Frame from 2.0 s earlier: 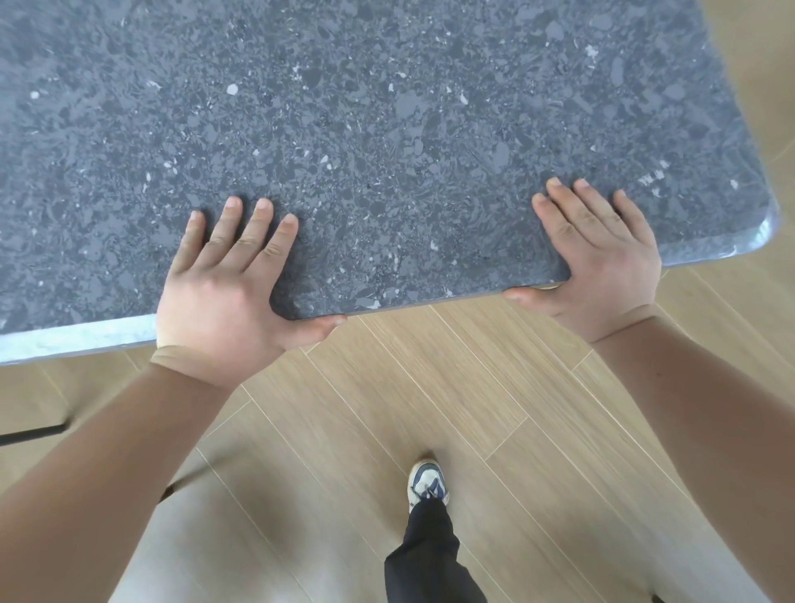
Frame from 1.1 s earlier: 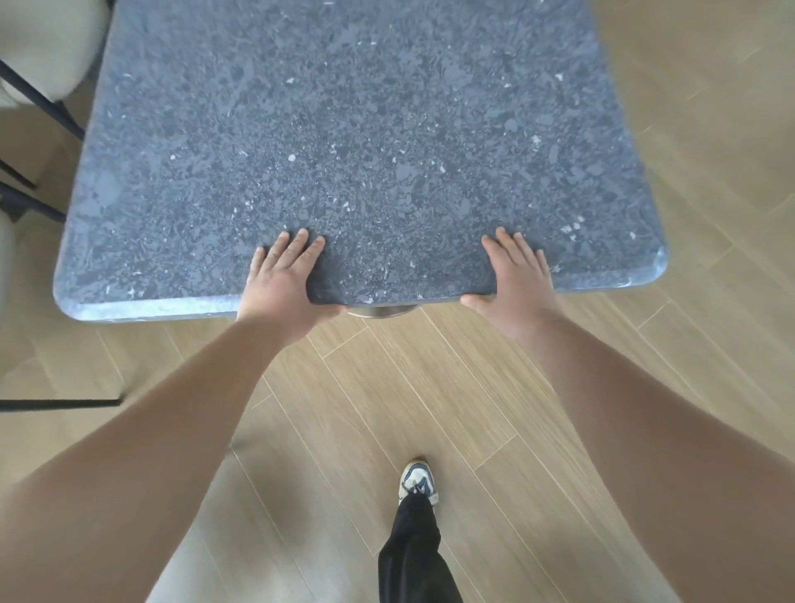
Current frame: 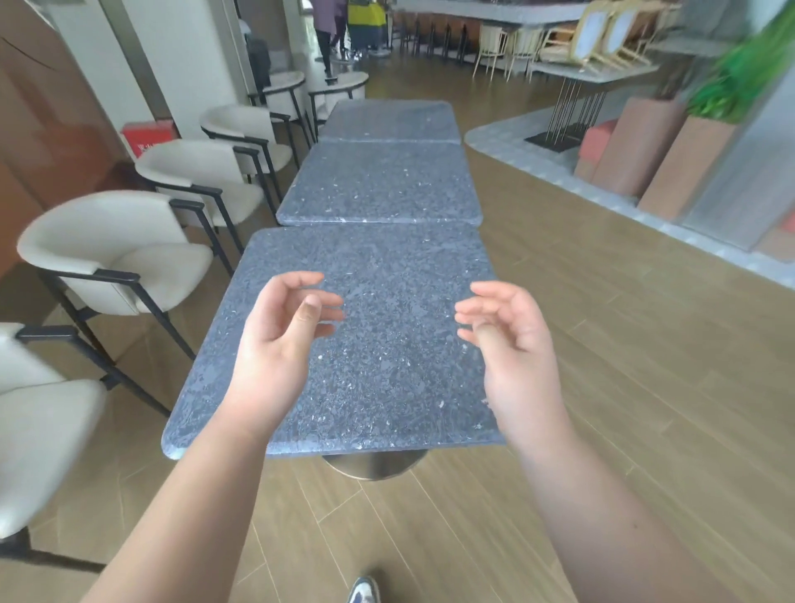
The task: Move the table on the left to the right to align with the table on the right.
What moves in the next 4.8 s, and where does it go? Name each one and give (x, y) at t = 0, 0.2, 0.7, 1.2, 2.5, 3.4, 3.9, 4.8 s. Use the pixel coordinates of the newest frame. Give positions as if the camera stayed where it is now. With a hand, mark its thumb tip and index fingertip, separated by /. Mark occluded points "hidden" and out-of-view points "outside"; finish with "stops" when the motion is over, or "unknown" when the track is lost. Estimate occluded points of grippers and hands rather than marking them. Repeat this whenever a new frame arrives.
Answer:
square dark gray speckled stone table: (360, 311) (360, 311) (360, 311) (360, 311) (360, 311) (360, 311) (360, 311) (359, 345)
left hand: (310, 294)/(322, 282) (302, 267)/(316, 257) (410, 220)/(422, 212) (657, 242)/(676, 233) (637, 164)/(645, 154) (568, 181)/(562, 172) (517, 247)/(510, 238) (478, 275)/(479, 285)
right hand: (478, 321)/(473, 293) (477, 300)/(470, 276) (528, 257)/(522, 238) (784, 289)/(789, 268) (711, 165)/(707, 152) (573, 157)/(565, 155) (513, 213)/(507, 211) (462, 232)/(463, 244)

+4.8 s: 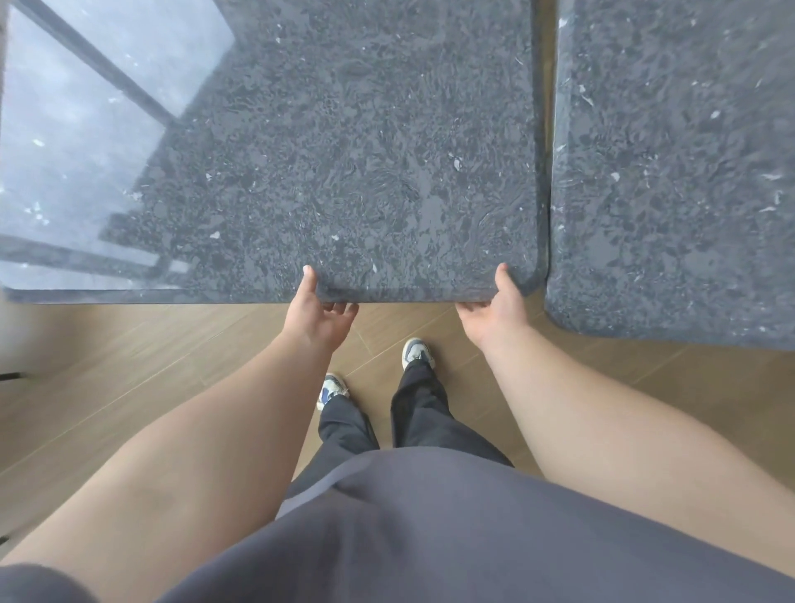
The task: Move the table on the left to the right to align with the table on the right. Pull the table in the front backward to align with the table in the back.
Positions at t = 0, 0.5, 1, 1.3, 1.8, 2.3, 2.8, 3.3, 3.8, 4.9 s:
square dark gray speckled stone table: (292, 93) (292, 88) (292, 73) (283, 74) (287, 88) (291, 64) stops
left hand: (317, 261)/(335, 278) (323, 262)/(337, 274) (325, 265)/(338, 272) (312, 274)/(323, 282) (304, 283)/(317, 291) (305, 300)/(291, 310) (192, 266)/(208, 253) outside outside outside
right hand: (492, 259)/(479, 271) (494, 259)/(480, 270) (494, 264)/(482, 272) (481, 281)/(468, 286) (471, 294)/(460, 300) (469, 314)/(464, 317) (399, 251)/(379, 235) outside outside outside

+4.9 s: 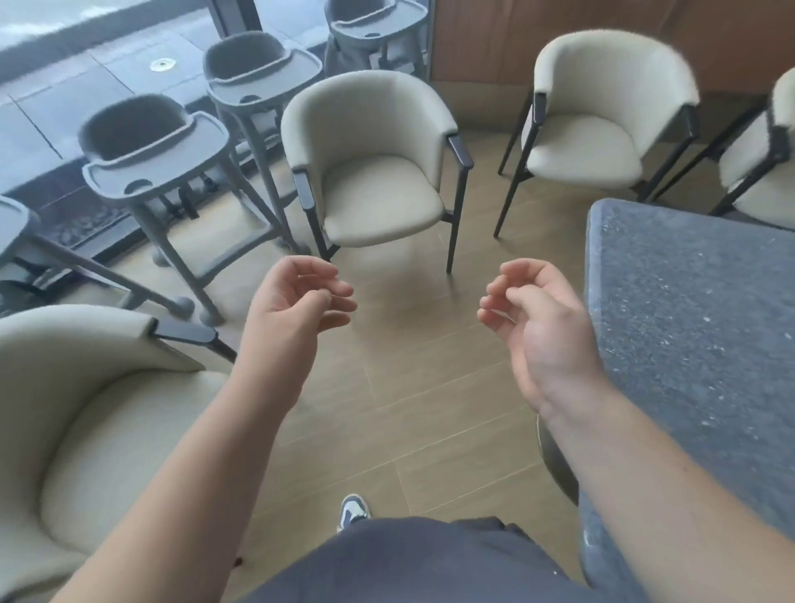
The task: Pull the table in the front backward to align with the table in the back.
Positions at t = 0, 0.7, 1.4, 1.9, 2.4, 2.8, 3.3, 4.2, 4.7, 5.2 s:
square dark gray speckled stone table: (739, 373) (739, 373) (739, 373) (739, 373) (746, 410) (730, 411) (712, 409) (737, 409) outside outside
left hand: (322, 301)/(336, 275) (524, 125)/(544, 115) (602, 157)/(621, 154) (590, 276)/(625, 280) (588, 320)/(645, 315) (588, 326)/(633, 315) (592, 327)/(634, 313) (603, 327)/(649, 316) (608, 318)/(649, 317) (674, 216)/(691, 223)
right hand: (510, 298)/(502, 273) (624, 201)/(633, 179) (629, 275)/(651, 260) (577, 377)/(605, 378) (584, 382)/(630, 401) (587, 381)/(629, 403) (586, 381)/(632, 403) (603, 382)/(647, 404) (612, 391)/(654, 400) (685, 339)/(700, 330)

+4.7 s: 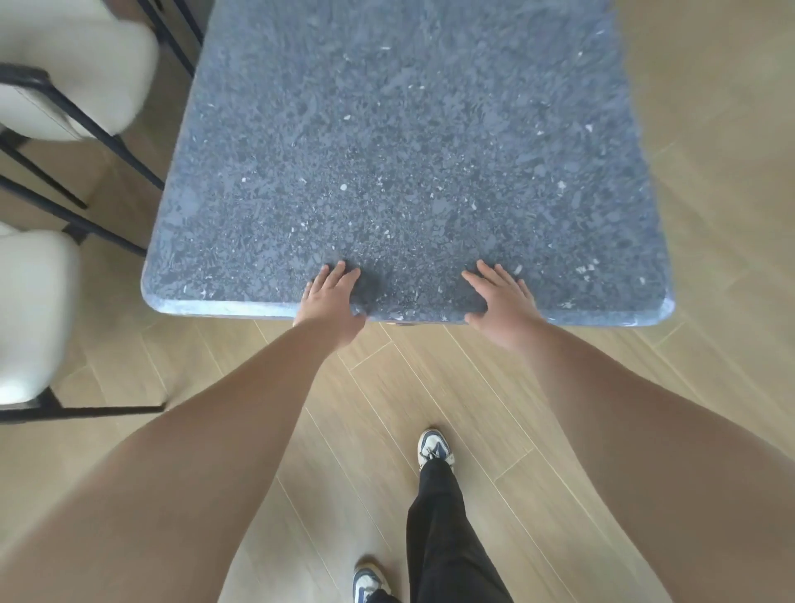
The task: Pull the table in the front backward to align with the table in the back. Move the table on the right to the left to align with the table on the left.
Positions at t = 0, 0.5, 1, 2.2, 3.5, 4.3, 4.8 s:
left hand: (364, 313)/(354, 265) (274, 276)/(296, 254) (224, 92)/(254, 53) outside outside outside unknown
right hand: (467, 312)/(465, 268) (531, 285)/(505, 263) (605, 126)/(588, 66) outside outside outside (673, 122)/(604, 113)

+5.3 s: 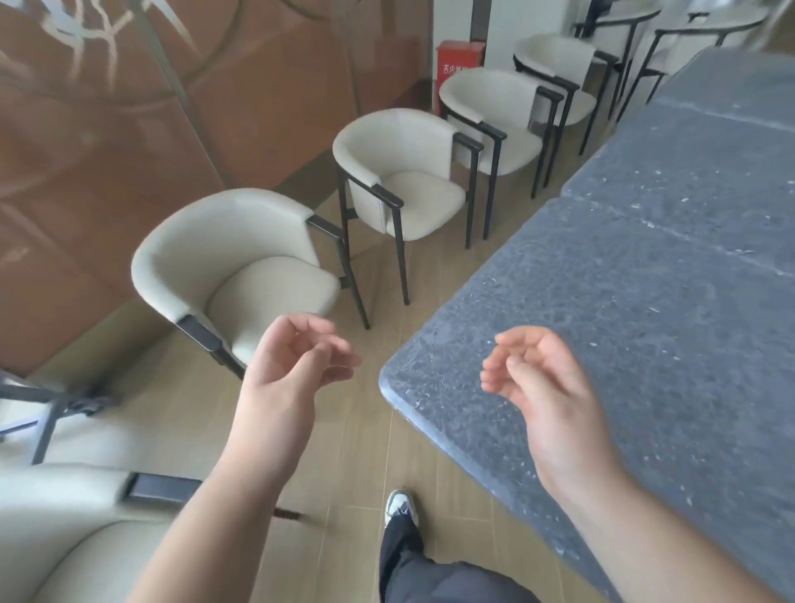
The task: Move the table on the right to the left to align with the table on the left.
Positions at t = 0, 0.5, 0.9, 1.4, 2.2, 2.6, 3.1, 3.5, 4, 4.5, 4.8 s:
square dark gray speckled stone table: (646, 367) (646, 367) (646, 367) (646, 367) (646, 367) (646, 367) (629, 360) (640, 367) stops
left hand: (320, 354)/(333, 338) (272, 192)/(282, 181) (288, 138)/(294, 129) (404, 121)/(411, 116) (526, 176)/(533, 177) (540, 200)/(531, 212) (560, 215)/(554, 227) stops
right hand: (509, 363)/(494, 349) (387, 198)/(381, 192) (347, 147)/(342, 137) (434, 164)/(432, 147) (530, 217)/(534, 213) (499, 236)/(495, 241) (517, 261)/(508, 265) (506, 267)/(507, 276) stops

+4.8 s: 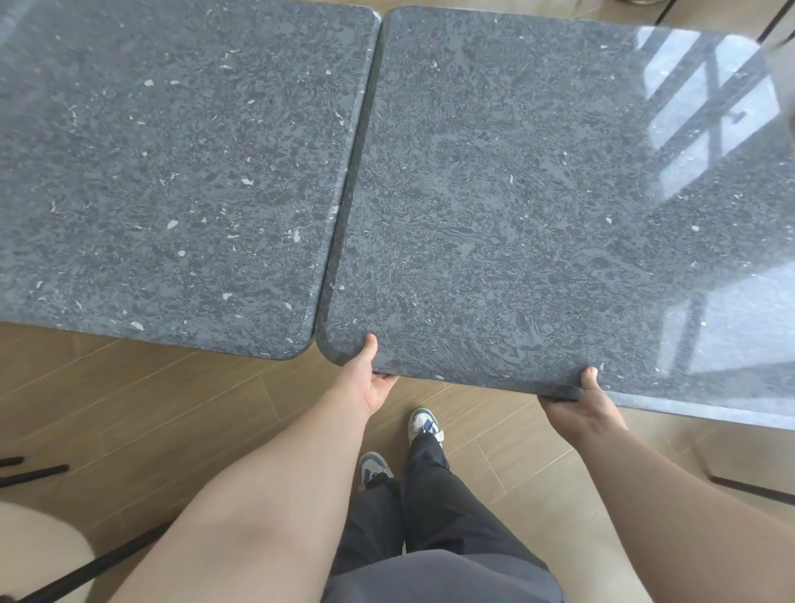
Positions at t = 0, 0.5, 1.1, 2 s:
right hand: (580, 357)/(561, 361) (578, 363)/(557, 364) (575, 374)/(561, 373) (579, 375)/(563, 372)

